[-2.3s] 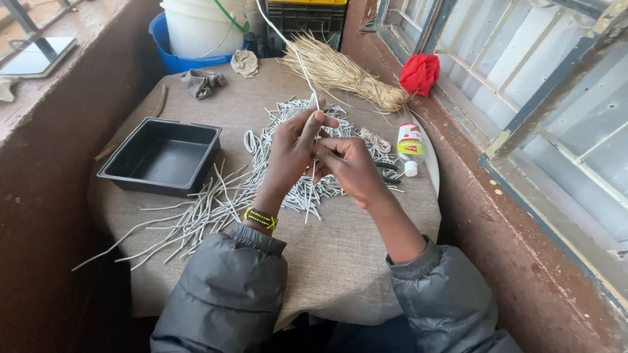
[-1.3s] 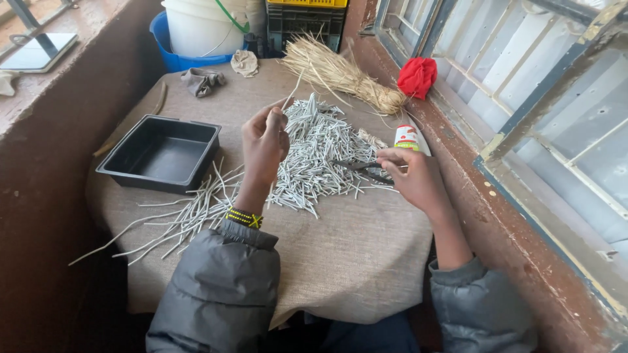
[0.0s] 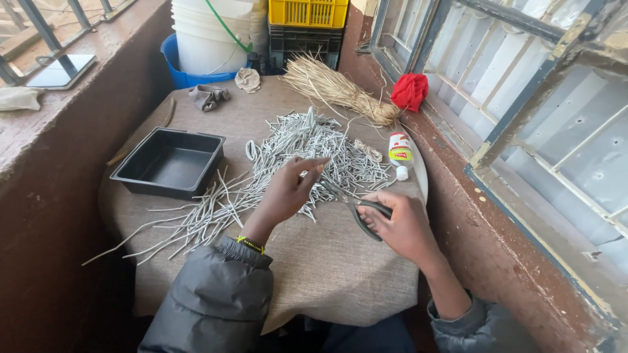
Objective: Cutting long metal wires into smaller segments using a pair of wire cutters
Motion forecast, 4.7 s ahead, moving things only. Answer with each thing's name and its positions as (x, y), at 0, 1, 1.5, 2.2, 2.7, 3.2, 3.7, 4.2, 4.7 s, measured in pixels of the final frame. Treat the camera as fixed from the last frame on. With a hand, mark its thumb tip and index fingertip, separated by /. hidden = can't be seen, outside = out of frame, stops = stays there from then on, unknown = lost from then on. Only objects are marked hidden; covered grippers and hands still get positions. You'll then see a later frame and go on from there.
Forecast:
black-handled wire cutters: (353, 203) (342, 221) (339, 221) (333, 207) (335, 202) (338, 186) (340, 187) (331, 186) (331, 194)
long gray metal wire: (346, 129) (358, 143) (375, 142) (372, 137) (374, 124) (379, 116) (373, 115) (372, 119) (371, 123)
left hand: (318, 168)/(327, 160) (297, 214)/(297, 232) (310, 213)/(307, 220) (309, 206)/(308, 210) (316, 195)/(299, 214) (307, 137)/(316, 179) (322, 175)/(314, 198) (321, 180)/(302, 199) (319, 179)/(297, 196)
right hand: (361, 210)/(357, 202) (354, 226)/(351, 224) (347, 228)/(348, 229) (334, 215)/(337, 214) (327, 206)/(338, 226) (331, 190)/(336, 211) (332, 187)/(339, 212) (326, 185)/(335, 208) (316, 207)/(320, 214)

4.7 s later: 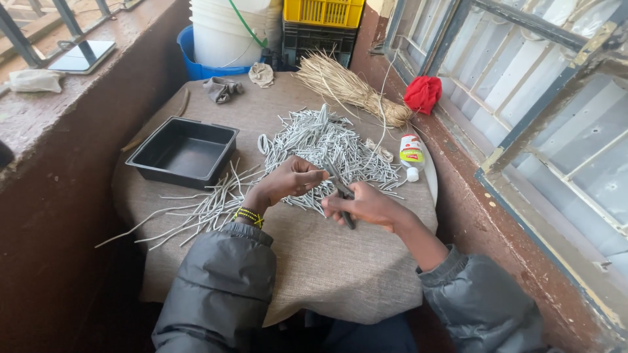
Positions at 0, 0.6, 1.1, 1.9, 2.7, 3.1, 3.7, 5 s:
black-handled wire cutters: (341, 188) (345, 190) (341, 188) (337, 183) (403, 185) (538, 164) (394, 180) (352, 198)
long gray metal wire: (384, 121) (393, 116) (390, 115) (400, 111) (417, 140) (417, 140) (386, 121) (355, 113)
left hand: (328, 174)/(306, 190) (331, 176)/(309, 193) (332, 178)/(309, 193) (324, 175)/(307, 190) (247, 205)/(246, 192) (353, 188)/(363, 172) (379, 153)/(377, 170) (308, 163)/(316, 158)
right hand: (324, 202)/(327, 209) (327, 205)/(333, 212) (323, 199)/(337, 218) (333, 193)/(331, 193) (390, 181)/(375, 183) (528, 153)/(504, 158) (389, 184)/(388, 193) (348, 202)/(345, 191)

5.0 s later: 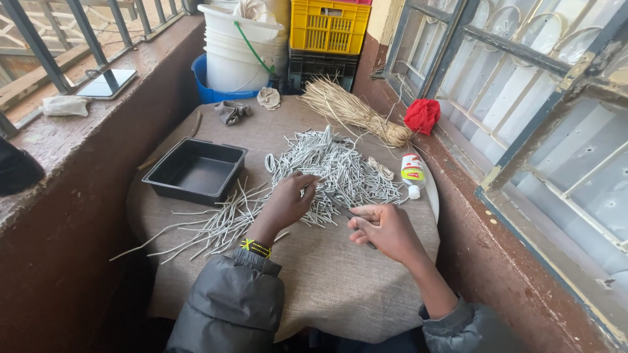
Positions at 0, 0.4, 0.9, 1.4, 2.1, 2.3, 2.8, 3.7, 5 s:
black-handled wire cutters: (357, 218) (344, 214) (348, 213) (353, 220) (337, 206) (334, 206) (330, 207) (340, 203) (336, 199)
long gray metal wire: (359, 138) (356, 138) (361, 139) (364, 144) (369, 146) (371, 147) (371, 147) (378, 142) (379, 140)
left hand: (315, 184)/(322, 180) (314, 185)/(322, 177) (304, 184)/(311, 170) (306, 187)/(311, 174) (312, 195)/(310, 188) (317, 199)/(315, 191) (314, 195)/(312, 189) (326, 195)/(310, 214) (323, 182)/(317, 206)
right hand: (354, 222)/(350, 211) (354, 224)/(348, 211) (357, 223)/(346, 210) (359, 224)/(346, 219) (355, 214)/(343, 207) (346, 214)/(335, 207) (330, 216)/(333, 205) (329, 205)/(336, 224) (324, 199)/(333, 221)

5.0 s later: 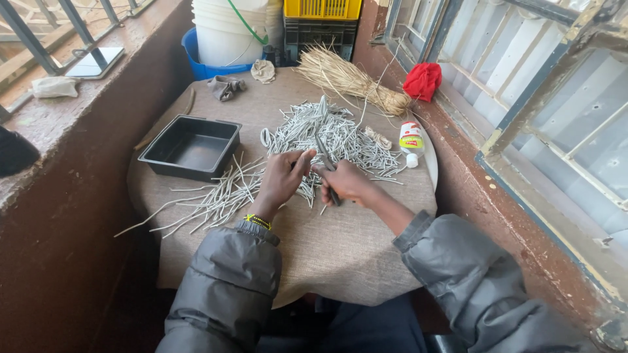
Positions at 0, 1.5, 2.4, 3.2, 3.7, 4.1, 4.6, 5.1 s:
black-handled wire cutters: (328, 167) (323, 171) (318, 168) (347, 140) (407, 146) (396, 157) (347, 177) (347, 182)
long gray metal wire: (366, 103) (366, 102) (367, 103) (384, 105) (385, 109) (373, 103) (349, 105) (336, 101)
left hand: (313, 150)/(308, 175) (306, 148)/(305, 176) (298, 142)/(299, 169) (242, 185)/(242, 190) (374, 165)/(351, 181) (346, 165)/(343, 169) (274, 122)/(298, 130) (267, 118)/(281, 112)
right hand: (316, 168)/(325, 189) (309, 172)/(315, 197) (305, 174)/(302, 191) (339, 151)/(326, 143) (397, 144)/(382, 141) (389, 153)/(376, 153) (339, 182)/(329, 189) (342, 192)/(327, 191)

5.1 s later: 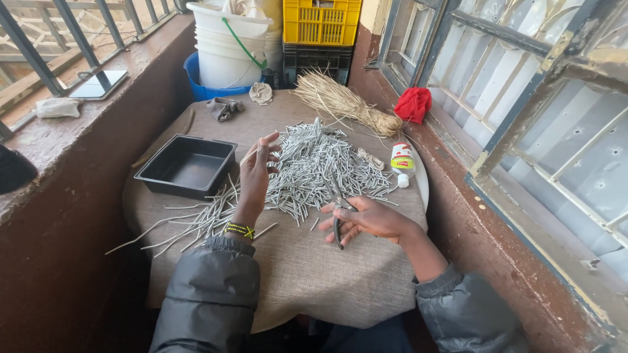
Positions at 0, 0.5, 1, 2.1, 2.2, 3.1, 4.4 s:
black-handled wire cutters: (339, 203) (345, 199) (346, 198) (326, 189) (326, 188) (321, 188) (320, 184)
long gray metal wire: (328, 126) (305, 130) (351, 141) (343, 143) (345, 141) (349, 138) (344, 135)
left hand: (262, 141)/(276, 135) (262, 149)/(273, 137) (307, 176)/(316, 184) (279, 169)/(295, 184) (284, 172)/(298, 188) (292, 160)/(291, 190) (293, 164)/(296, 197)
right hand: (334, 213)/(320, 212) (338, 208)/(325, 210) (342, 205)/(337, 208) (313, 202)/(318, 210) (317, 192)/(320, 209) (309, 190)/(313, 210) (311, 190)/(309, 201)

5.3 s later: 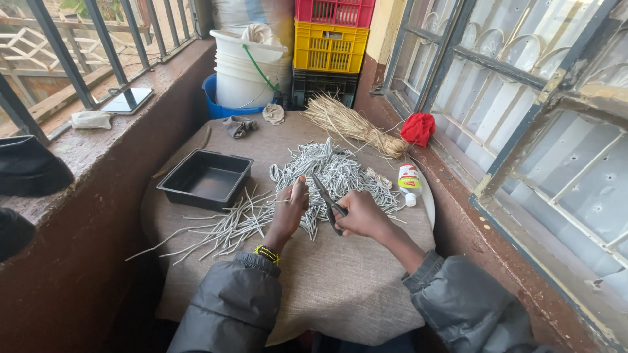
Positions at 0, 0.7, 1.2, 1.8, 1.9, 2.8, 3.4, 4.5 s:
right hand: (340, 227)/(334, 222) (321, 203)/(325, 219) (317, 206)/(325, 226) (317, 206)/(327, 225) (315, 199)/(324, 219) (306, 206)/(323, 221) (312, 202)/(318, 218) (312, 205)/(321, 226)

